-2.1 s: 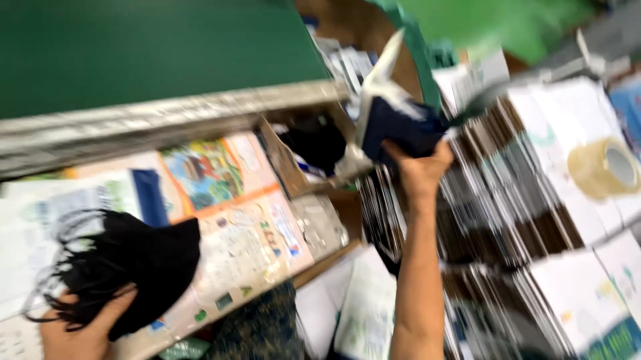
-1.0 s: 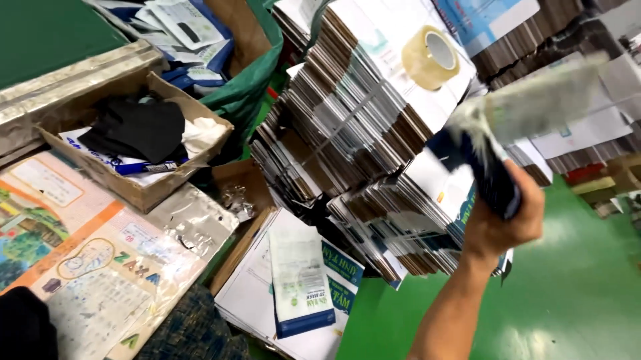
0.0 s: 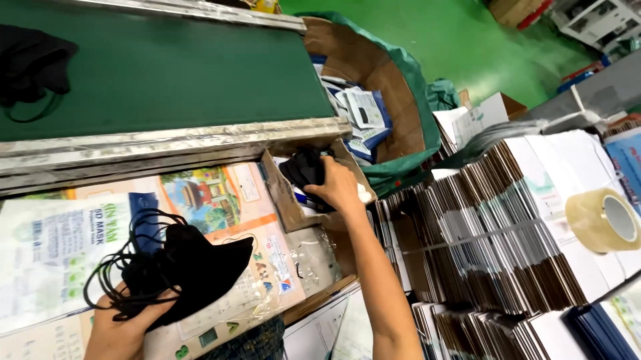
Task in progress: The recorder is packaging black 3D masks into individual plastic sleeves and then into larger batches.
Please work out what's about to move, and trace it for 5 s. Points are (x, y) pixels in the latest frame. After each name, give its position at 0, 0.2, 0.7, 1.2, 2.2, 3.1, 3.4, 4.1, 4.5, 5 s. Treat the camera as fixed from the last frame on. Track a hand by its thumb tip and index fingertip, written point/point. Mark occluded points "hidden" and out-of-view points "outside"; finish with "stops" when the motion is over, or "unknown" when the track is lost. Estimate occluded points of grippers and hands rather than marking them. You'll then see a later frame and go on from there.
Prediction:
bunch of black masks: (185, 272) (200, 266) (238, 280) (238, 302) (263, 252) (244, 257) (227, 253) hidden hidden hidden
white and blue mask sleeve: (70, 245) (70, 245) (70, 245) (70, 245) (133, 246) (203, 260) (219, 262) (241, 260) (310, 164) (359, 125)
bunch of black masks: (32, 65) (32, 65) (32, 65) (32, 65) (32, 65) (32, 65) (32, 65) (32, 65) (32, 65) (195, 79)
left hand: (171, 300)/(169, 284) (184, 294)/(184, 259) (228, 301)/(218, 273) (225, 312)/(225, 279) (187, 257)/(175, 256) (216, 292)/(217, 249) (213, 308)/(210, 254) (246, 267)/(243, 258) (182, 107)/(145, 63) (189, 87)/(188, 69)
right hand: (309, 185)/(322, 158) (343, 176)/(345, 159) (262, 299)/(267, 241) (242, 296)/(243, 264) (251, 266)/(266, 235) (247, 278)/(243, 263) (242, 283)/(244, 267) (263, 261)/(264, 259) (361, 166)/(360, 167) (322, 184)/(329, 166)

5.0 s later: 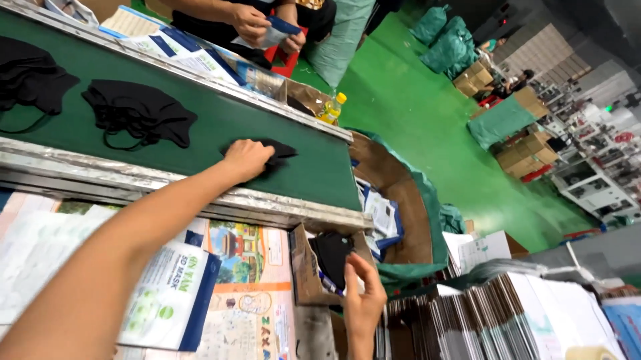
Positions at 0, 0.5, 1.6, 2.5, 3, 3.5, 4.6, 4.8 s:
bunch of black masks: (266, 156) outside outside outside outside outside hidden hidden
white and blue mask sleeve: (160, 292) (160, 292) (160, 292) (95, 273) (173, 340) outside (247, 338) (247, 313)
white and blue mask sleeve: hidden hidden hidden hidden (128, 302) (143, 311) stops
left hand: (261, 161)/(264, 148) (240, 287)/(249, 248) outside/(258, 340) (165, 275)/(160, 276) (203, 315)/(213, 284) outside/(250, 317) (269, 337)/(259, 325) (263, 310)/(261, 301)
right hand: (348, 268)/(358, 254) (340, 335)/(346, 301) outside/(280, 315) (309, 352)/(324, 330) (229, 344)/(238, 322) outside/(265, 344) (281, 337)/(284, 341) (278, 313)/(283, 315)

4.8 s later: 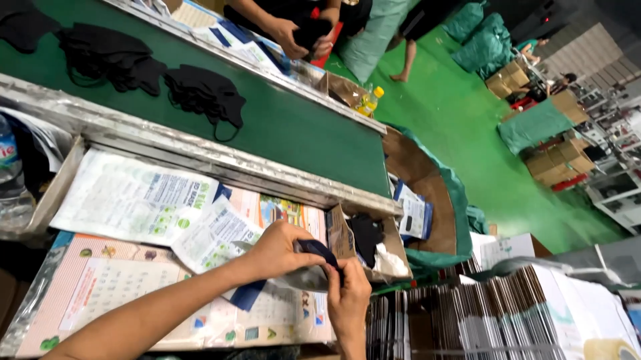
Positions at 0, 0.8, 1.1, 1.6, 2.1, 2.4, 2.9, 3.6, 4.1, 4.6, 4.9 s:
white and blue mask sleeve: (297, 267) (411, 195) stops
bunch of black masks: (205, 95) (228, 100) (313, 223) (348, 278) (295, 299) (296, 318) (328, 298) (314, 297) (300, 278) (318, 289) hidden
white and blue mask sleeve: (218, 245) (218, 245) (218, 245) (218, 245) (218, 245) (218, 245) (234, 252) (223, 242) (279, 255) (283, 301) (286, 292)
left hand: (320, 258)/(317, 252) (229, 116)/(229, 98) (294, 216)/(299, 205) (287, 291)/(291, 261) (288, 319)/(295, 271) (283, 327)/(300, 293) (270, 268)/(264, 260) (253, 257)/(249, 258) (277, 250)/(289, 219) (304, 313)/(322, 261) (308, 290)/(312, 266)
right hand: (328, 264)/(333, 267) (379, 235)/(383, 225) (329, 233)/(349, 200) (351, 282)/(367, 273) (289, 318)/(313, 284) (279, 316)/(304, 270) (314, 303)/(325, 287) (297, 302)/(309, 285) (290, 273)/(303, 259) (298, 299)/(306, 288) (308, 293)/(307, 281)

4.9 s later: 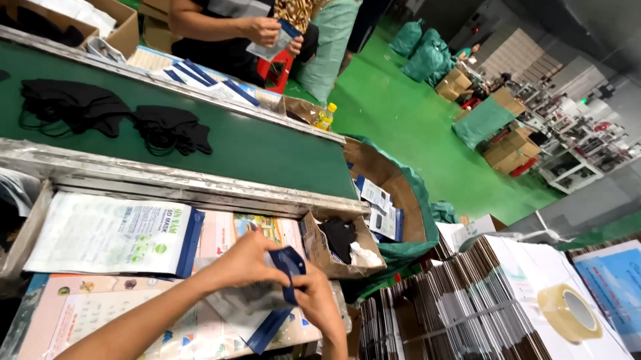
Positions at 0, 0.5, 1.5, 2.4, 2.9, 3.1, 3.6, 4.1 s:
white and blue mask sleeve: (262, 282) (271, 266) (369, 188) hidden hidden hidden hidden hidden
bunch of black masks: (172, 130) (172, 130) (255, 180) (269, 251) (253, 287) (255, 289) (274, 299) (358, 291)
white and blue mask sleeve: (250, 322) (250, 322) (250, 322) (250, 322) (250, 322) (250, 322) (250, 322) (250, 289)
left hand: (284, 283)/(286, 263) (283, 249)/(283, 248) (240, 184)/(243, 173) (269, 289)/(268, 267) (254, 302)/(243, 239) (259, 307)/(255, 244) (272, 304)/(289, 257) (278, 289)/(272, 275)
right hand: (287, 290)/(285, 278) (302, 266)/(306, 261) (316, 232)/(327, 211) (289, 264)/(301, 247) (259, 296)/(261, 278) (249, 302)/(259, 269) (266, 307)/(278, 268) (343, 303)/(351, 293)

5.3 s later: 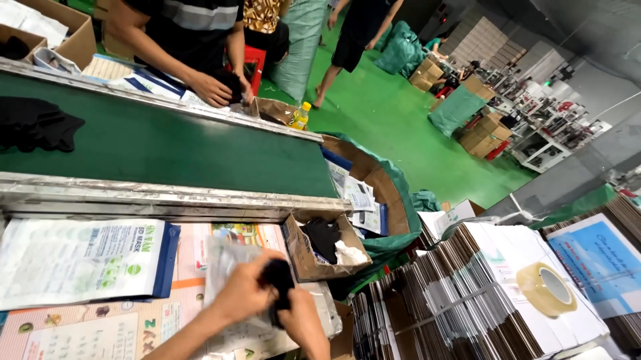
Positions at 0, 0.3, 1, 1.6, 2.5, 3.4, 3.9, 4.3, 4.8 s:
white and blue mask sleeve: (238, 280) (261, 302) (272, 302) (363, 175) hidden hidden hidden hidden hidden
bunch of black masks: (36, 125) (36, 125) (36, 125) (36, 125) (36, 125) (33, 120) (228, 244) (301, 259) (233, 277)
left hand: (275, 286)/(282, 256) (282, 297)/(284, 247) (286, 288)/(283, 283) (190, 248)/(196, 230) (174, 342)/(173, 331) (57, 132)/(39, 111) (207, 240)/(207, 220) (220, 281)/(225, 266) (229, 298)/(228, 274)
right hand: (283, 305)/(278, 292) (282, 309)/(288, 303) (296, 287)/(299, 290) (357, 240)/(346, 232) (117, 281)/(118, 280) (229, 294)/(227, 288) (238, 235)/(245, 208) (295, 265)/(305, 254) (264, 292)/(304, 253)

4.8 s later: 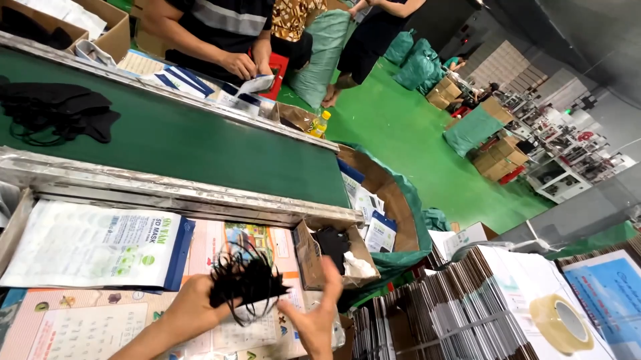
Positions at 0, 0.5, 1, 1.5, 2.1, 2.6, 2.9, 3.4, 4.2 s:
bunch of black masks: (245, 280) (250, 307) (262, 291) (285, 289) (261, 295) (268, 280) hidden hidden hidden
white and blue mask sleeve: (100, 246) (100, 246) (100, 246) (130, 248) (181, 266) (235, 251) (258, 303) (247, 294) (235, 278)
left hand: (241, 301)/(242, 276) (247, 322)/(250, 272) (236, 253)/(218, 227) (202, 264)/(199, 260) (215, 282)/(220, 279) (257, 278)/(262, 245) (275, 306)/(276, 250) (271, 295)/(270, 281) (274, 260)/(270, 259)
right hand: (277, 298)/(319, 263) (239, 322)/(248, 293) (250, 304)/(259, 284) (274, 295)/(282, 280) (256, 301)/(262, 287) (265, 291)/(268, 275) (278, 309)/(283, 302) (284, 299)/(284, 283) (285, 274)/(288, 272)

